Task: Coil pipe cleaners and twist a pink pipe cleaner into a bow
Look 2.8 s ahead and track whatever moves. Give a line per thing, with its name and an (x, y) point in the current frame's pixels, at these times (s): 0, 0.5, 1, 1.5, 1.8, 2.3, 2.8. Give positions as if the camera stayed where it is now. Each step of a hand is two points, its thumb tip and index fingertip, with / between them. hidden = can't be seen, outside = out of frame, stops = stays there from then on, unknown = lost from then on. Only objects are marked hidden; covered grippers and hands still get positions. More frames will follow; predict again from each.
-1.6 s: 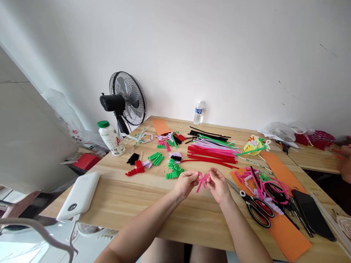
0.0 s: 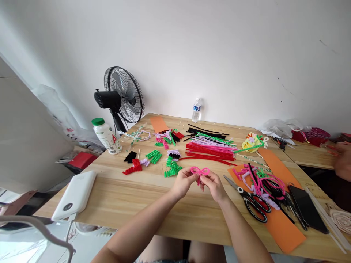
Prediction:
pink pipe cleaner bow: (200, 174) (198, 172) (197, 169) (195, 168) (196, 169) (191, 167) (176, 164)
left hand: (201, 174)/(200, 175) (198, 170)/(197, 174) (196, 167)/(195, 172) (195, 164)/(194, 169) (196, 166)/(196, 171) (215, 226)/(206, 228) (214, 223)/(206, 225)
right hand: (201, 176)/(199, 180) (199, 177)/(200, 179) (197, 178)/(198, 174) (198, 175)/(197, 175) (199, 174)/(199, 176) (194, 168)/(193, 172) (187, 165)/(185, 167)

